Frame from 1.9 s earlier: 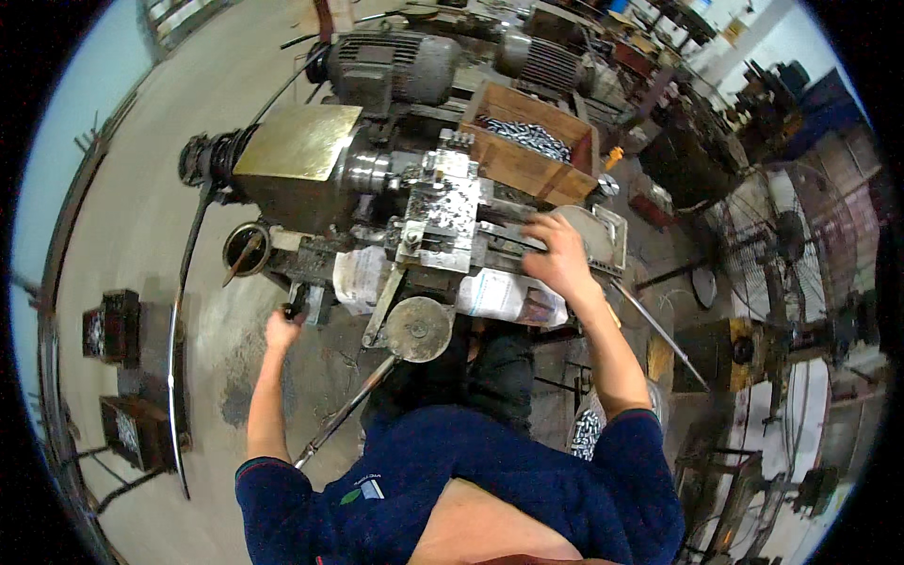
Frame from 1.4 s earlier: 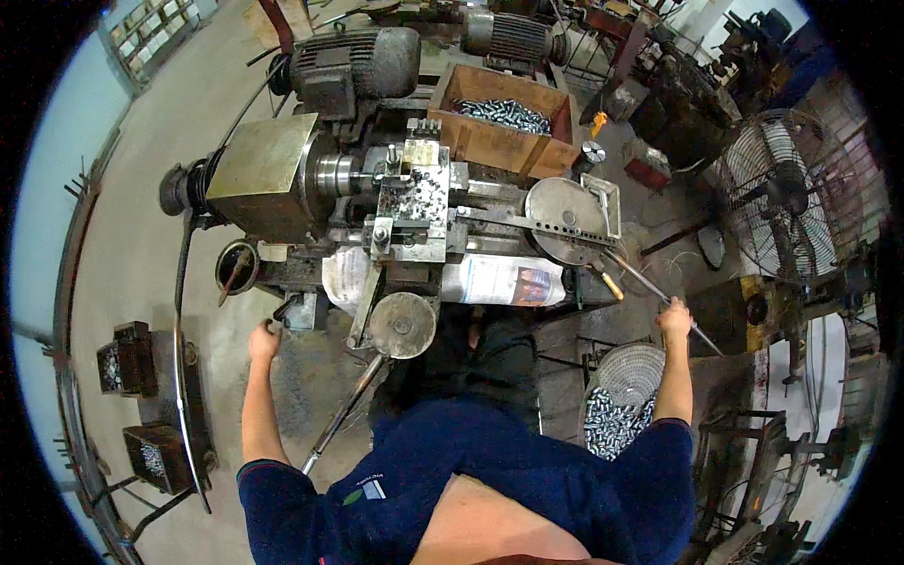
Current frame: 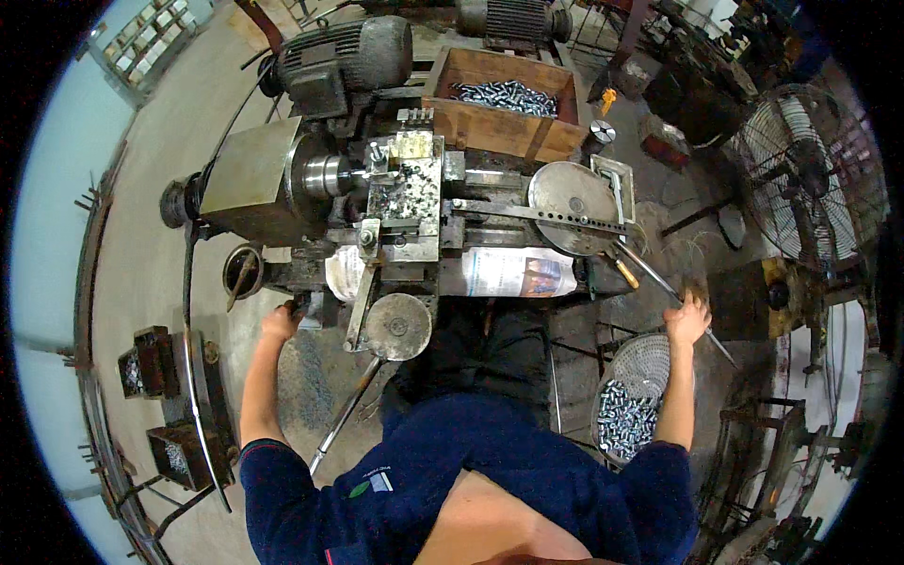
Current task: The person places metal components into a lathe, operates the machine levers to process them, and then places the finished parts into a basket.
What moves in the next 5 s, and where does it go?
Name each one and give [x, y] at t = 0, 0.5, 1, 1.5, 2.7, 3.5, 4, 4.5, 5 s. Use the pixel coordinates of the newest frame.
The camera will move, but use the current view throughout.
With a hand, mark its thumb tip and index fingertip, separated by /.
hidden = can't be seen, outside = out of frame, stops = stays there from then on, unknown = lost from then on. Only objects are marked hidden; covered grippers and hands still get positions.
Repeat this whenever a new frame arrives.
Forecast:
long curved clamping lever: [186, 329] [186, 329] [186, 329] [188, 351] [208, 338] [202, 302] [211, 307] stops
left hand: [302, 314]/[291, 307] [308, 320]/[294, 317] [237, 331]/[231, 323] [176, 353]/[183, 364] [225, 363]/[215, 369] [240, 333]/[244, 345] [246, 330]/[249, 342] [246, 335]/[249, 347] [238, 341]/[243, 352]
right hand: [673, 310]/[691, 290] [627, 295]/[631, 274] [397, 205]/[385, 177] [364, 199]/[360, 186] [362, 186]/[367, 174] [567, 369]/[574, 352] [646, 439]/[653, 442] [643, 404]/[652, 410] [640, 404]/[650, 401]

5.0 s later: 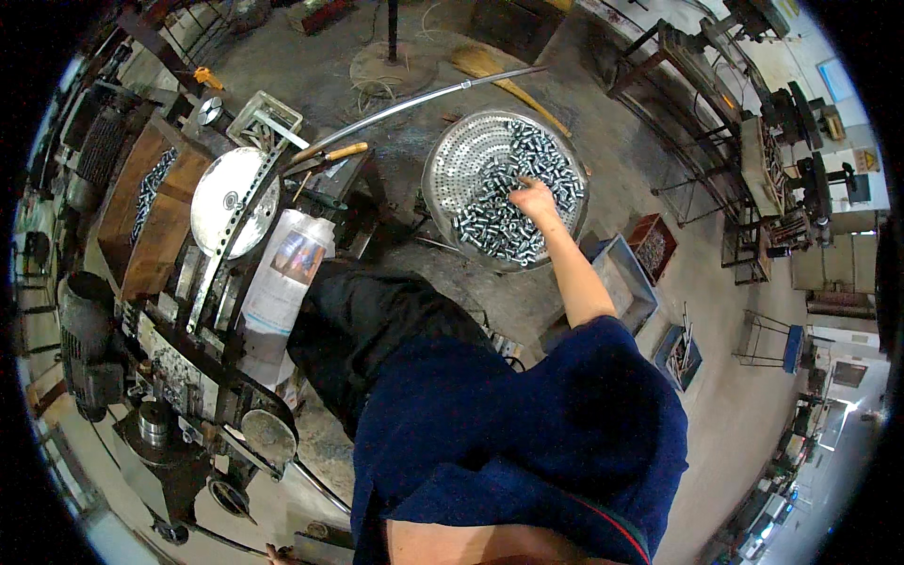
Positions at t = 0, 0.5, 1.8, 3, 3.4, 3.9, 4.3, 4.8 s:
long curved clamping lever: [233, 545] [235, 546] [247, 551] outside stops
small metal component: hidden hidden hidden [351, 226] [248, 368] [233, 386] [222, 401] hidden
left hand: [262, 539]/[275, 537] [265, 548]/[279, 545] [270, 547]/[280, 551] [241, 528]/[231, 522] [237, 423]/[245, 424] [212, 444]/[231, 437] [205, 462]/[221, 449] outside
right hand: [512, 194]/[519, 179] [497, 214]/[498, 205] [485, 142]/[493, 132] [376, 264]/[346, 250] [275, 424]/[243, 426] [256, 446]/[226, 458] [238, 460]/[220, 465] [175, 399]/[166, 390]

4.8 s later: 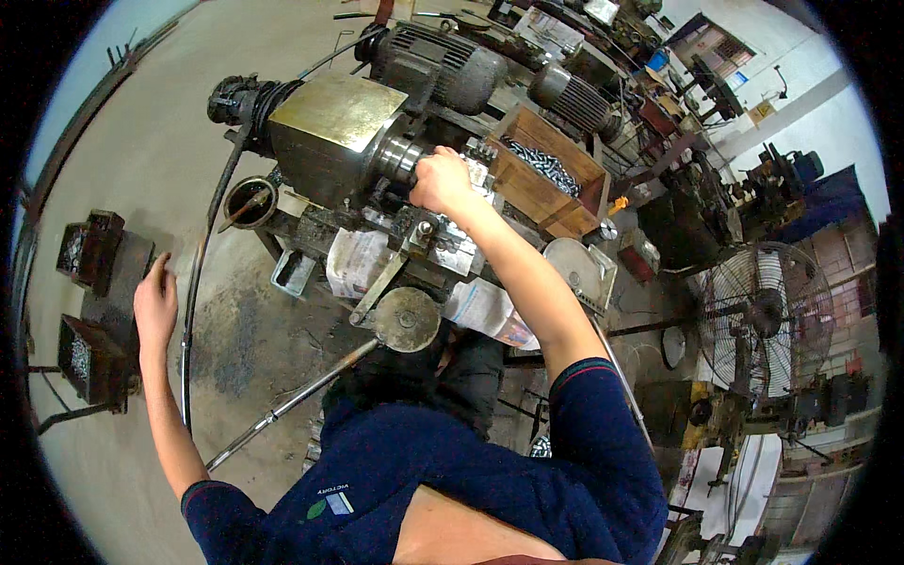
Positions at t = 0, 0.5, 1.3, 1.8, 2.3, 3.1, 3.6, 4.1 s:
long curved clamping lever: [194, 282] [194, 292] [150, 251] [176, 228] stops
long steel feed lever: [623, 381] [623, 381] [623, 381] [623, 381] [614, 386] [551, 405] [630, 373] [635, 374]
steel lever with round disc: [292, 401] [292, 401] [292, 401] [292, 401] [292, 401] [311, 376] [311, 381] [308, 386]
short black switch handle: [287, 270] [287, 270] [287, 270] [275, 249] [289, 262] stops
lathe tool carriage: [455, 233] [455, 233] [455, 233] [455, 233] [439, 212] [441, 207] [450, 211] [459, 210]
left hand: [170, 272]/[166, 254] [204, 316]/[191, 311] [145, 265]/[142, 254] [267, 270]/[266, 265] [269, 308]/[266, 290] [338, 377]/[330, 369] [336, 384]/[338, 369] [279, 269]/[266, 259]
right hand: [422, 196]/[427, 184] [422, 195]/[423, 183] [417, 201]/[417, 180] [585, 328]/[588, 308] [610, 408]/[620, 405] [536, 443]/[543, 443] [628, 383]/[639, 382] [546, 404]/[558, 390]

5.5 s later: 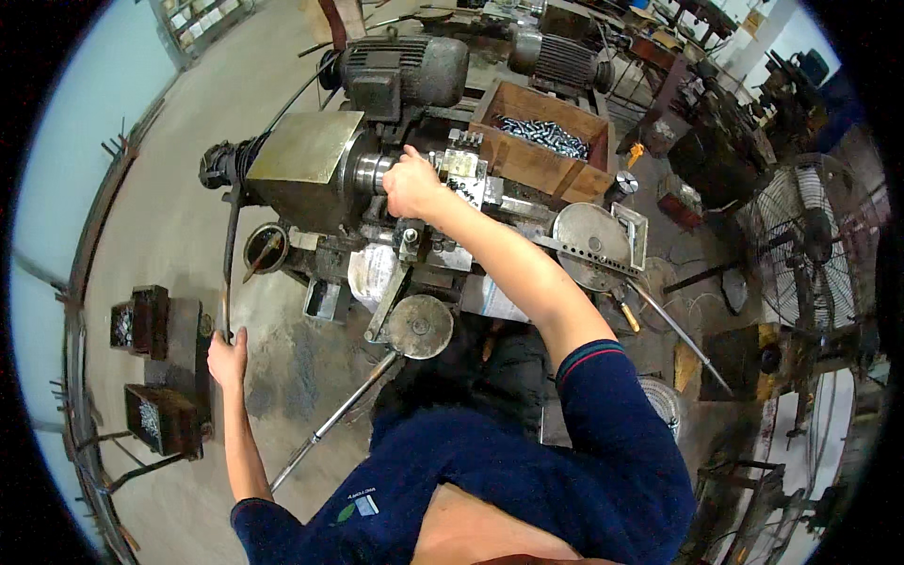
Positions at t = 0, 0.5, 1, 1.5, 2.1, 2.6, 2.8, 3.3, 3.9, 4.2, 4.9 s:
long curved clamping lever: [226, 304] [223, 288] [218, 285] [213, 291] [220, 343] [220, 343] [220, 343] [220, 343] [226, 328] [228, 331] [200, 295]
small metal component: hidden hidden hidden hidden [614, 347] [429, 293] [414, 291] [366, 262] hidden hidden [401, 179]
left hand: [242, 327]/[226, 338] [237, 313]/[239, 315] [223, 311]/[226, 315] [224, 310]/[228, 315] [292, 296]/[285, 273] [431, 290]/[423, 304] [417, 281]/[415, 307] [335, 257]/[340, 274] [238, 354]/[234, 357] [232, 357]/[224, 355] [281, 311]/[272, 303]
right hand: [403, 202]/[401, 194] [552, 182]/[555, 164] [618, 388]/[624, 380] [636, 421]/[643, 420] [599, 378]/[606, 353] [448, 344]/[432, 307] [442, 333]/[423, 305] [401, 278]/[384, 263] [409, 200]/[410, 189] [408, 198]/[411, 187] [494, 227]/[487, 200]

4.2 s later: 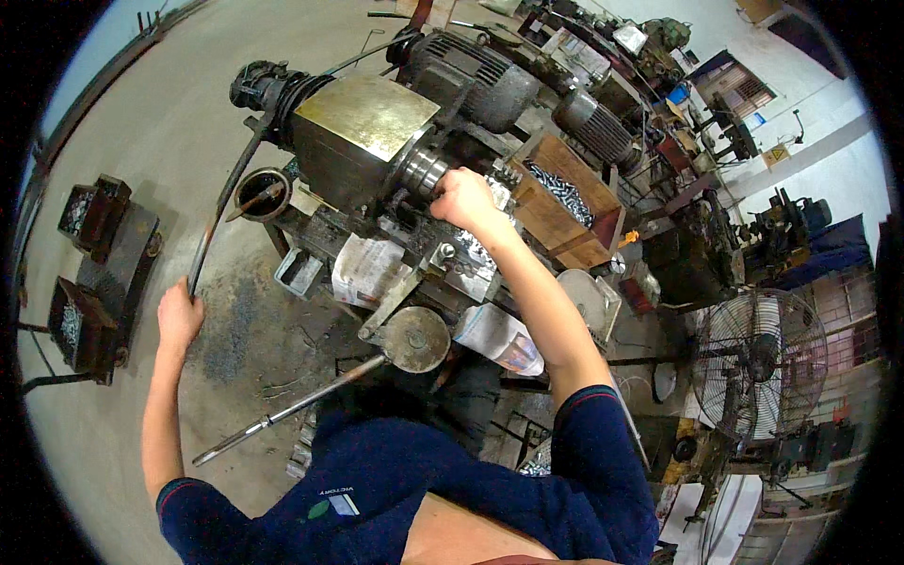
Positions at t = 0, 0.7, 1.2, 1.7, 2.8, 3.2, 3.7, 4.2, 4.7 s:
long curved clamping lever: [196, 266] [180, 212] [180, 212] [180, 212] [180, 212] [180, 212] [180, 212] [192, 217] [206, 226]
long steel feed lever: [631, 427] [631, 427] [623, 406] [569, 423] [620, 410] stops
steel lever with round disc: [290, 410] [290, 410] [290, 410] [314, 393] [323, 391] stops
short black switch handle: [292, 268] [292, 268] [287, 253] [311, 266] [292, 254] [297, 261] stops
lathe tool carriage: [473, 251] [473, 251] [456, 230] [454, 228] [469, 231] [477, 237] stops
left hand: [189, 295]/[181, 290] [251, 262]/[245, 251] [271, 265]/[270, 254] [327, 386]/[325, 363] [276, 257]/[271, 241] [294, 267]/[277, 272] [272, 266]/[263, 257] [180, 248]/[164, 255] [212, 262]/[207, 264]
right hand: [441, 206]/[446, 196] [522, 270]/[525, 243] [606, 404]/[621, 390] [559, 454]/[568, 454] [600, 399]/[626, 391] [551, 422]/[562, 412] [554, 324]/[563, 301] [428, 211]/[430, 200] [463, 212]/[469, 199]

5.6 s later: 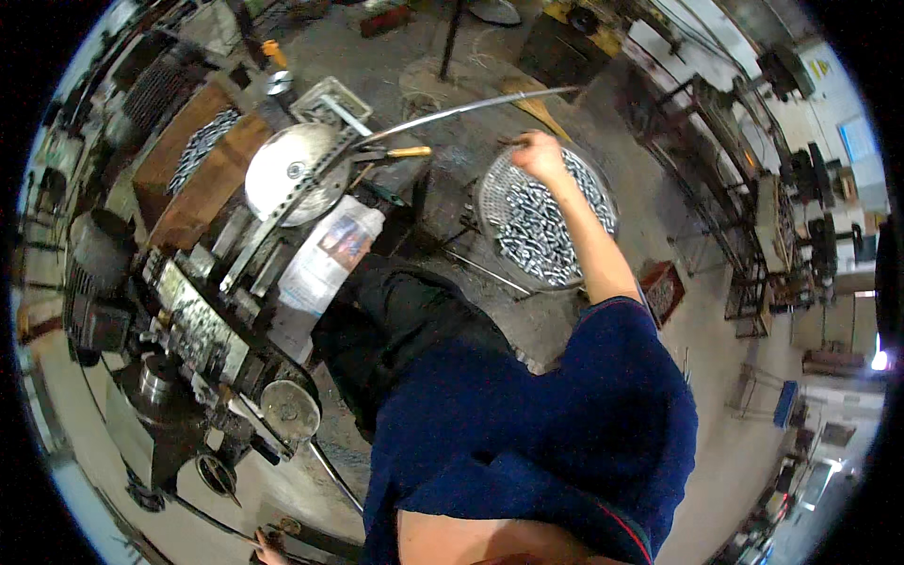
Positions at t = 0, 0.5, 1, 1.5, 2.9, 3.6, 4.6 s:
long curved clamping lever: [229, 531] [224, 528] [225, 526] [230, 526] outside outside outside
small metal component: hidden hidden hidden hidden [253, 417] [185, 382] hidden
left hand: [252, 529]/[259, 530] [254, 528]/[262, 531] [252, 528]/[264, 534] [255, 527]/[268, 535] [249, 416]/[269, 424] [234, 518]/[235, 517] outside
right hand: [509, 158]/[511, 146] [530, 199]/[535, 191] [535, 202]/[536, 193] [530, 188]/[536, 178] [290, 422]/[262, 427] [203, 378]/[190, 378] [181, 353]/[175, 343]

